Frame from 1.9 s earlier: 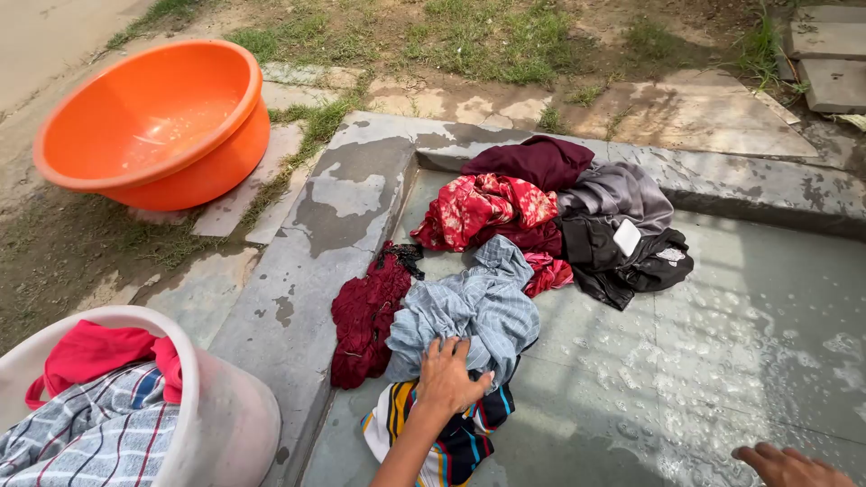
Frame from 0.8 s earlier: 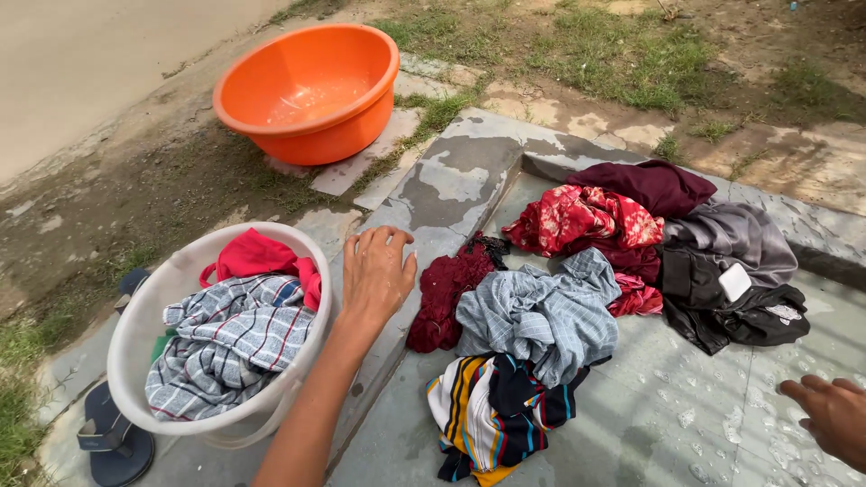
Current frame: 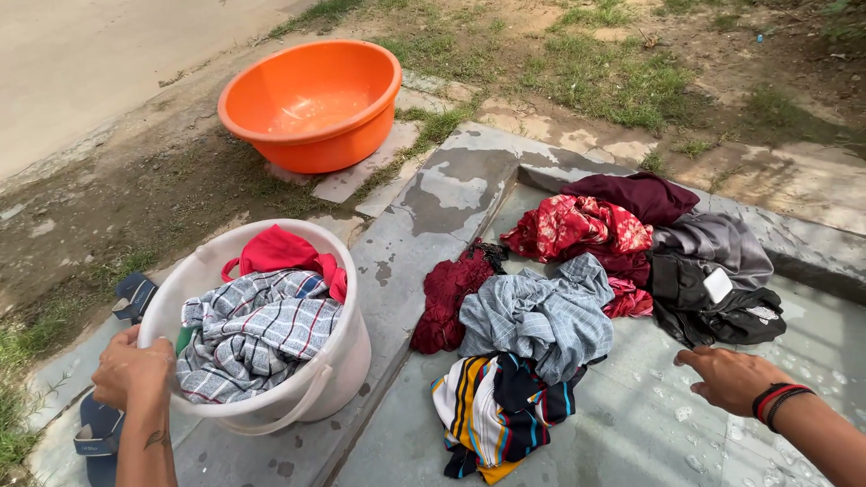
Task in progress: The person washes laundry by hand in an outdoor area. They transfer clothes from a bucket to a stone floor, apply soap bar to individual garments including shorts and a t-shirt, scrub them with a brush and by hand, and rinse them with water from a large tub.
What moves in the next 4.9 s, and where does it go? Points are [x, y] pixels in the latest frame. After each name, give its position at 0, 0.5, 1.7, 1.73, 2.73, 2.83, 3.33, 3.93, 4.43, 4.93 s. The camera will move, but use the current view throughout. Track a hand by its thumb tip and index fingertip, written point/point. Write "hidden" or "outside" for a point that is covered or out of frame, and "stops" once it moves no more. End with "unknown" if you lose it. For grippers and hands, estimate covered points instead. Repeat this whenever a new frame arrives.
white plastic bucket: [257, 325] [285, 319] [285, 319] [285, 319] [285, 319] [285, 319] [285, 319] [285, 319] [314, 308] [483, 204]
bunch of plaid, red and green clothes: [264, 314] [264, 314] hidden hidden [314, 299] [313, 293] [529, 258] [639, 251] [647, 207] [774, 237]
left hand: [167, 339]/[138, 333] [283, 257]/[244, 248] unknown
right hand: [692, 387]/[680, 360] [670, 375]/[657, 347] [627, 358]/[618, 343] [640, 358]/[631, 343] [635, 364]/[622, 335] [637, 365]/[625, 338] [603, 375]/[622, 284] [662, 242]/[672, 215] [703, 190]/[713, 171] [816, 230]/outside

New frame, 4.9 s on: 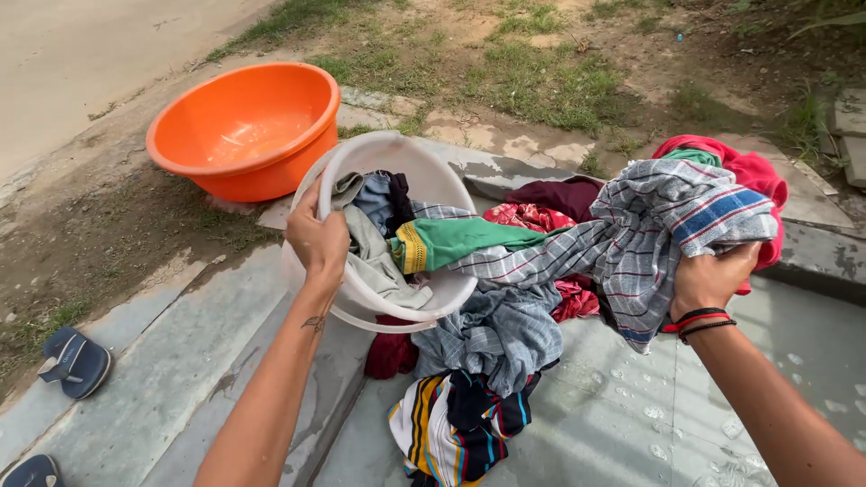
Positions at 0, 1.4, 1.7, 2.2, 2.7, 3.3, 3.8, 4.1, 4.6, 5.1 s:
white plastic bucket: [379, 230] [498, 287] [499, 273] [502, 270] [529, 273] [508, 264] [450, 200] [373, 148] [232, 259] [255, 257]
bunch of plaid, red and green clothes: [656, 230] [622, 261] stops
pale grey-green garment: [372, 264] [372, 264] [499, 272] [656, 320] [641, 336] stops
bunch of pink and navy clothes: hidden hidden hidden [492, 268] [492, 268] [585, 313] [539, 277] [509, 293] [512, 315] [512, 315]
black shorts with blue and white patches: [383, 200] [383, 200] [541, 245] [752, 296] [721, 356] stops
left hand: [334, 225]/[327, 183] [470, 275]/[481, 235] [454, 251]/[463, 215] [459, 247]/[466, 213] [509, 275]/[525, 237] [465, 242]/[472, 208] [429, 210]/[439, 162] [367, 182]/[387, 129] [182, 302]/[145, 267] [223, 306]/[195, 320]
right hand: [682, 220]/[725, 205] [462, 296]/[521, 244] [538, 285]/[534, 271] [703, 331]/[732, 312] [507, 297]/[542, 261] [670, 332]/[663, 318] [616, 313]/[636, 294] [553, 327]/[580, 302] [587, 345]/[597, 324] [644, 374]/[640, 346]

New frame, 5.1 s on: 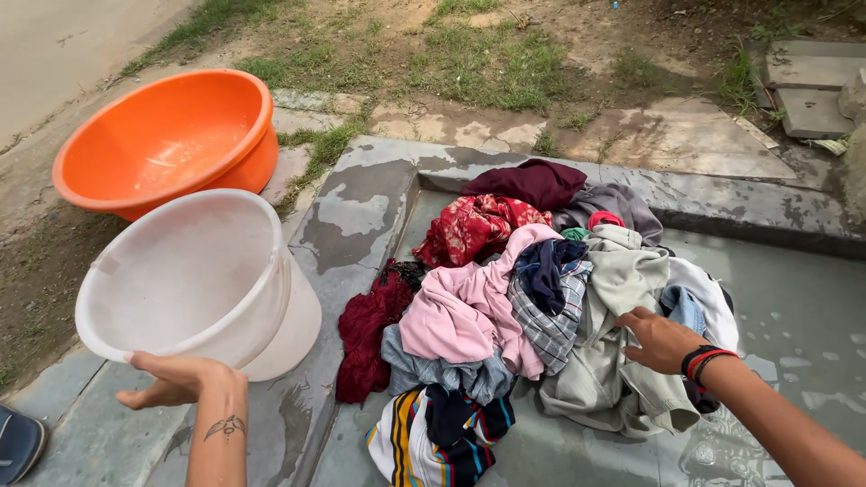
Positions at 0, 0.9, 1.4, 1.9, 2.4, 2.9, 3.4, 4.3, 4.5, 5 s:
white plastic bucket: [196, 287] [347, 276] [347, 276] hidden hidden hidden hidden hidden hidden hidden
pale grey-green garment: [616, 331] [539, 285] [578, 265] stops
bunch of pink and navy clothes: [490, 304] [452, 252] [517, 226] stops
black shorts with blue and white patches: [700, 314] [632, 306] [770, 334] outside [812, 412] [826, 412] [824, 434] outside outside outside
left hand: [166, 348]/[139, 367] [479, 290]/[480, 255] [630, 382]/[644, 341] [526, 309]/[554, 293] [712, 421]/[700, 409] [708, 421]/[717, 399] [706, 453]/[715, 448] outside outside outside
right hand: [625, 347]/[619, 318] [564, 333]/[594, 307] [860, 315]/[845, 310] [824, 435]/[814, 402] outside outside/[848, 486] outside outside outside outside

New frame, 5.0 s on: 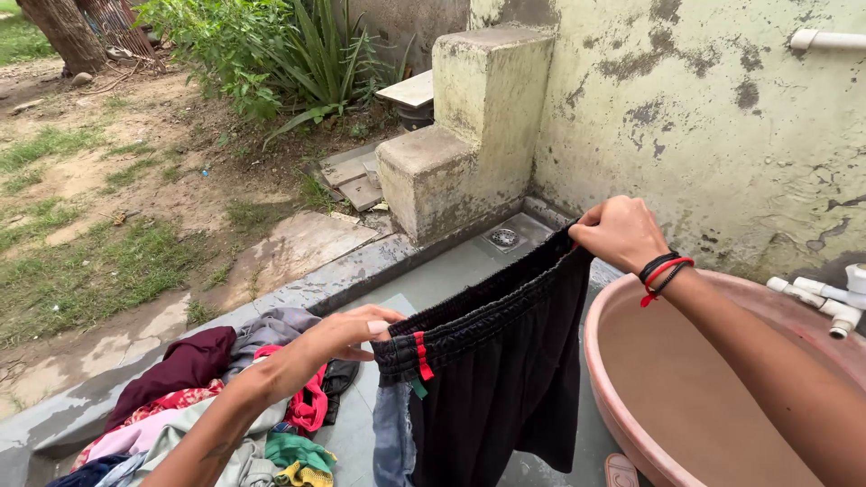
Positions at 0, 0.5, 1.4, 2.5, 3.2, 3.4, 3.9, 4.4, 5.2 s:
black shorts with blue and white patches: [487, 372] [458, 310] [458, 385] [458, 385] [462, 388] [465, 394] [454, 391] [447, 386] [428, 372]
left hand: [385, 336]/[385, 345] [372, 261]/[388, 247] [395, 440]/[395, 421] outside/[447, 446] [474, 429]/[469, 417] [426, 393]/[414, 371] [419, 416]/[400, 396] [428, 413]/[410, 392] [299, 406]/[285, 391]
right hand: [583, 236]/[573, 233] [545, 226]/[542, 208] [749, 437]/[730, 438] [601, 342]/[578, 330] [647, 355]/[633, 354] [594, 336]/[578, 325] [681, 371]/[678, 376] [502, 424]/[505, 393] [513, 461]/[519, 422]

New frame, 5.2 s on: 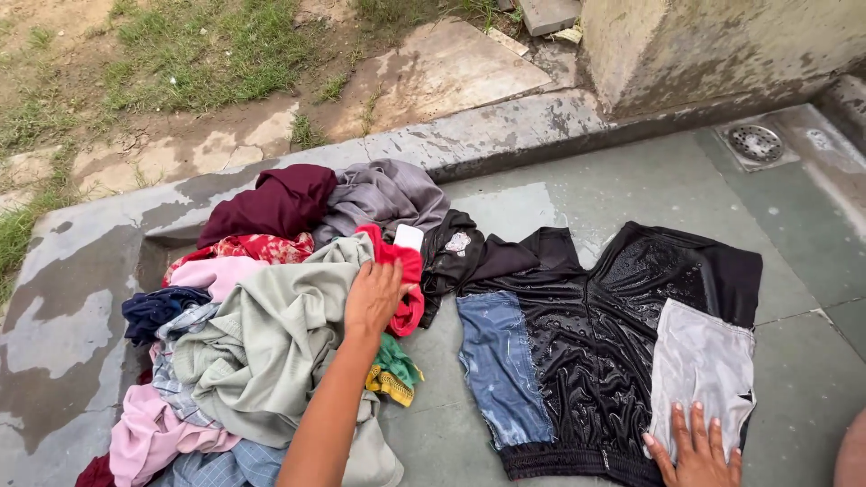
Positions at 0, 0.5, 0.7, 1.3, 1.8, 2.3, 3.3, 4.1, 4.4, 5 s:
black shorts with blue and white patches: [602, 352] [602, 352] [602, 352] [602, 352] [602, 352] [602, 352] [591, 365] [624, 377] [627, 390] [618, 399]
white soap bar: [407, 238] [425, 222] [425, 219] [435, 233] [430, 233] [636, 368] [645, 356] [624, 325] [544, 408] [601, 295]
left hand: [412, 289]/[399, 265] [442, 242]/[412, 202] [441, 247]/[416, 218] [433, 253]/[424, 221] [432, 245]/[422, 233] [604, 352]/[590, 314] outside/[533, 476] outside outside outside
right hand: [646, 441]/[676, 403] [769, 384]/[776, 366] unknown

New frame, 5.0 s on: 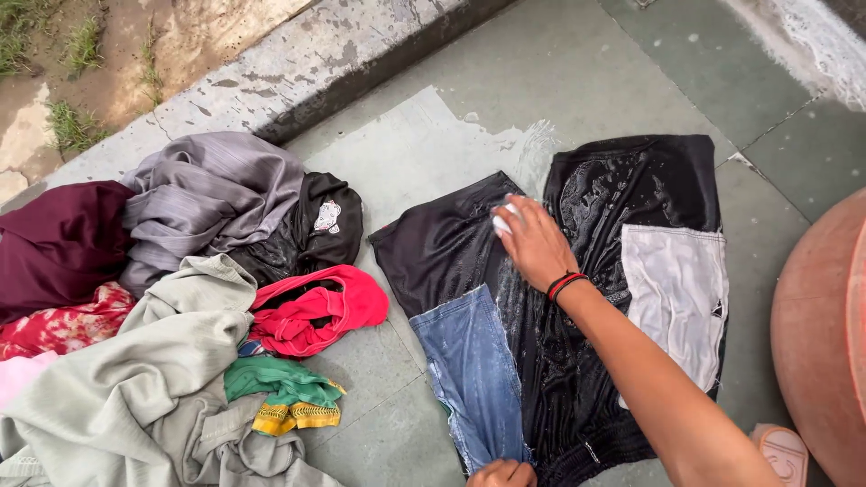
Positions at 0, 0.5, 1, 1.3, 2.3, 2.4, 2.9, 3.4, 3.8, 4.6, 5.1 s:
black shorts with blue and white patches: [555, 311] [554, 311] [554, 314] [546, 317] [517, 293] [525, 291] [534, 314] [524, 314] [511, 306] [497, 321] [512, 334]
white soap bar: [506, 219] [514, 202] [614, 225] [478, 323] [620, 238] [635, 265] [662, 326] [665, 332] [680, 327] [552, 261] [625, 269]
left hand: [527, 475]/[522, 475] [539, 468]/[535, 468] [488, 317]/[466, 279] [474, 358]/[449, 319] [516, 333]/[492, 295] [549, 411]/[537, 364] [501, 415]/[496, 371] [506, 422]/[495, 373] [587, 447]/[588, 412] [567, 473]/[559, 474] [490, 387]/[484, 346]
right hand: [490, 244]/[488, 220] [493, 224]/[490, 201] [594, 253]/[592, 227] [484, 336]/[466, 310] [613, 247]/[617, 225] [646, 253]/[642, 239] [620, 349]/[619, 322] [653, 349]/[645, 319] [670, 323]/[681, 301] [557, 295]/[542, 267] [640, 261]/[633, 253]

